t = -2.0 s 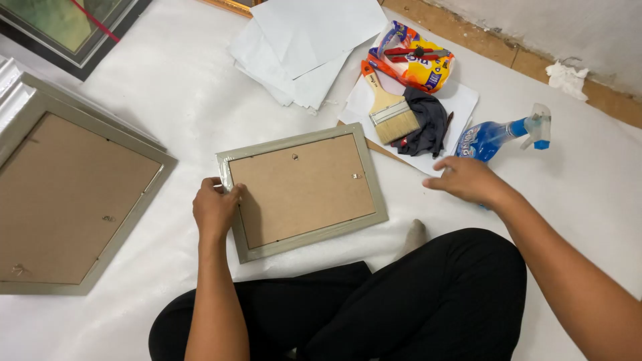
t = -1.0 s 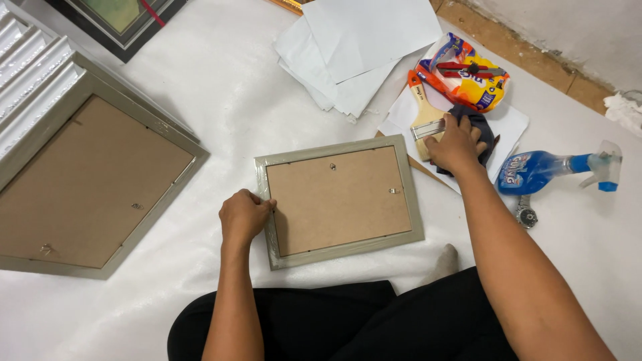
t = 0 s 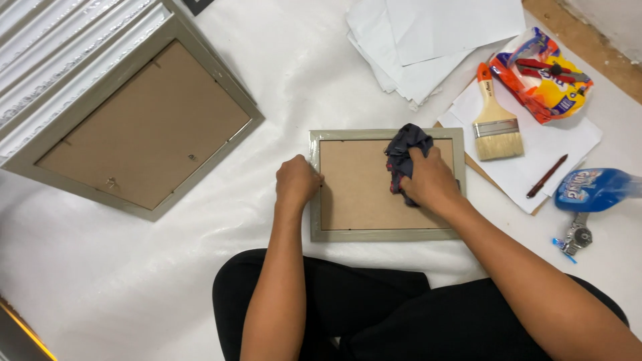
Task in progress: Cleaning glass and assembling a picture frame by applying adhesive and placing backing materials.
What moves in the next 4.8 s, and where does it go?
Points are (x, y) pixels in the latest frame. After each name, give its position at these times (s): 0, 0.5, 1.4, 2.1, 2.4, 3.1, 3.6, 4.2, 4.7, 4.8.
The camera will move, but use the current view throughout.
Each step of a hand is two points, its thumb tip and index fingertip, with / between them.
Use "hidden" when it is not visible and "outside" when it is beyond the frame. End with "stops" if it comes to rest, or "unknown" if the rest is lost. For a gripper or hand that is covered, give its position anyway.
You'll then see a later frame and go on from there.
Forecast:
dark gray cloth: (406, 155) (339, 166) (551, 167) stops
paintbrush with orange-tipped handle: (494, 116) (494, 116) (494, 116) (520, 106) (391, 191) (458, 185) (450, 123) (364, 141) (463, 169) (479, 148)
right hand: (408, 179)/(415, 151) (347, 189)/(336, 165) (536, 152)/(541, 124) (518, 113)/(530, 104) (401, 206)/(396, 184) (469, 193)/(464, 178) (454, 136)/(455, 119) (369, 147)/(369, 132) (472, 173)/(471, 157) (486, 160)/(486, 139)

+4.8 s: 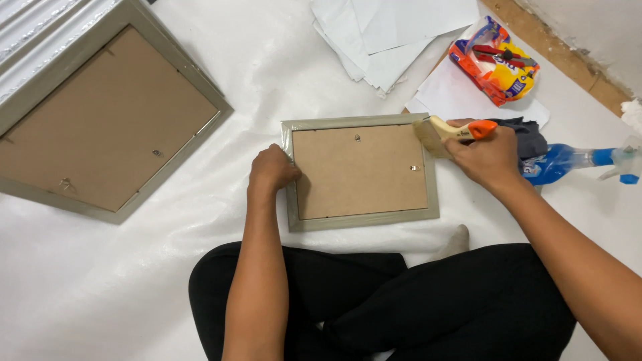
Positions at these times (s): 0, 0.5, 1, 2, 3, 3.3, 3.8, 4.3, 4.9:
paintbrush with orange-tipped handle: (444, 132) (357, 185) (364, 149) (434, 162) (421, 96) (483, 144) (474, 149) stops
right hand: (452, 143)/(451, 123) (367, 190)/(359, 171) (372, 155)/(367, 137) (444, 170)/(441, 158) (433, 103)/(433, 90) (480, 139)/(484, 129) (448, 153)/(447, 157) (420, 168)/(432, 162) (424, 160)/(441, 156)

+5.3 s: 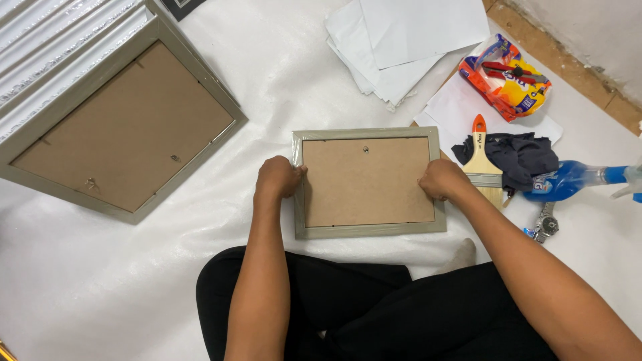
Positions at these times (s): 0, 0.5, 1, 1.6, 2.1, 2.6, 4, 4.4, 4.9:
brown backing board: (368, 183) (368, 182) (368, 182) (370, 182) (371, 181) (373, 179) (387, 75) (291, 40) (284, 54)
left hand: (305, 171)/(290, 182) (305, 171)/(291, 185) (306, 174)/(293, 183) (308, 171)/(296, 180) (307, 171)/(293, 180) (306, 170)/(294, 180) (357, 144)/(356, 138) (269, 95)/(266, 84) (310, 125)/(268, 114)
right hand: (427, 185)/(432, 186) (429, 181)/(429, 182) (431, 182)/(428, 182) (431, 181)/(430, 180) (419, 175)/(441, 172) (423, 169)/(432, 175) (416, 130)/(411, 121) (392, 165)/(390, 156) (408, 165)/(408, 151)

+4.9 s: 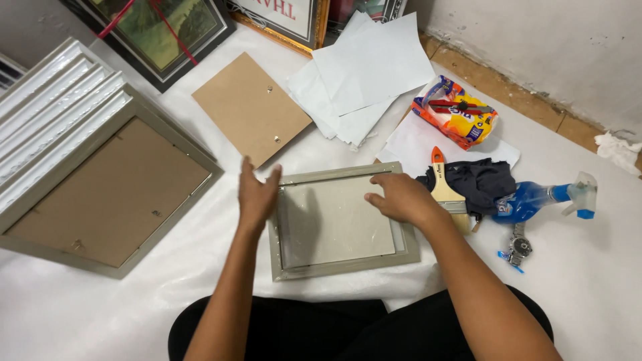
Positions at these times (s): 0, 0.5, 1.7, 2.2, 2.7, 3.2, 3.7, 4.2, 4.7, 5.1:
clear plastic film: (339, 221) (339, 221) (339, 221) (339, 221) (339, 221) (337, 219) (334, 219) (333, 205) (332, 187) (325, 151)
left hand: (282, 168)/(248, 162) (328, 260)/(319, 244) (336, 259)/(327, 240) (305, 221)/(299, 199) (305, 227)/(289, 193) (304, 242)/(286, 231) (296, 237)/(289, 237) (293, 187)/(293, 195) (294, 181)/(291, 177) (305, 200)/(292, 169)
right hand: (372, 196)/(374, 184) (423, 217)/(422, 202) (347, 219)/(345, 203) (366, 203)/(359, 190) (358, 214)/(360, 194) (372, 224)/(384, 214) (386, 225)/(387, 221) (361, 203)/(372, 187) (363, 175)/(360, 174) (370, 177)/(365, 152)

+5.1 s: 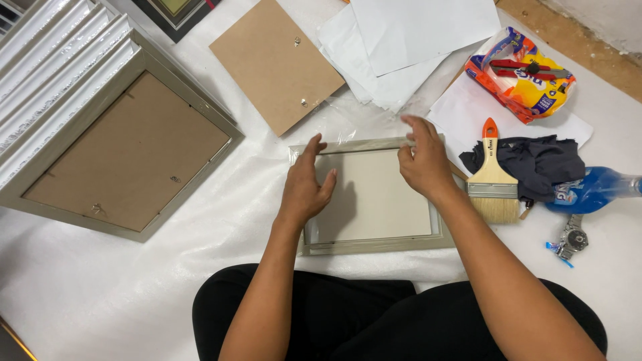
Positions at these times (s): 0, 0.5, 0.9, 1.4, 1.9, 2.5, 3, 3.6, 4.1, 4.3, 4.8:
paintbrush with orange-tipped handle: (492, 175) (492, 175) (492, 175) (492, 175) (492, 175) (492, 175) (492, 175) (487, 165) (497, 149) (439, 173) (348, 166)
cream card sheet: (371, 198) (371, 198) (375, 196) (358, 130) (282, 156) (170, 263) (181, 275) stops
left hand: (332, 173)/(318, 138) (329, 193)/(308, 183) (320, 184)/(317, 183) (307, 172)/(307, 162) (233, 199)/(234, 176) (147, 322)/(135, 312) (262, 219)/(227, 189) (321, 182)/(302, 164) (311, 178)/(289, 164) (300, 176)/(279, 168) (306, 188)/(293, 181)
right hand: (407, 149)/(403, 119) (403, 178)/(422, 165) (423, 169)/(427, 175) (420, 149)/(416, 142) (415, 148)/(413, 141) (416, 160)/(409, 157) (495, 169)/(508, 162) (475, 180)/(491, 159) (492, 160)/(502, 147) (440, 176)/(443, 158) (349, 177)/(343, 160)

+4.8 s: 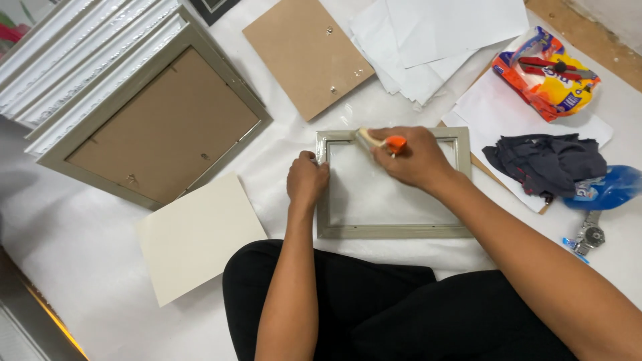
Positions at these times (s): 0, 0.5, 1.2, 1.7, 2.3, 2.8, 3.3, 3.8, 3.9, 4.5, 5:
paintbrush with orange-tipped handle: (375, 142) (370, 178) (445, 185) (381, 190) (411, 201) (470, 203) (474, 132) (347, 151) (342, 149) (402, 165) (502, 171)
right hand: (376, 153)/(370, 137) (376, 184)/(366, 169) (423, 197)/(424, 185) (383, 201)/(376, 188) (414, 210)/(410, 200) (458, 200)/(478, 198) (485, 132)/(487, 126) (366, 149)/(366, 143) (359, 148)/(359, 139) (412, 161)/(413, 153) (470, 172)/(470, 177)

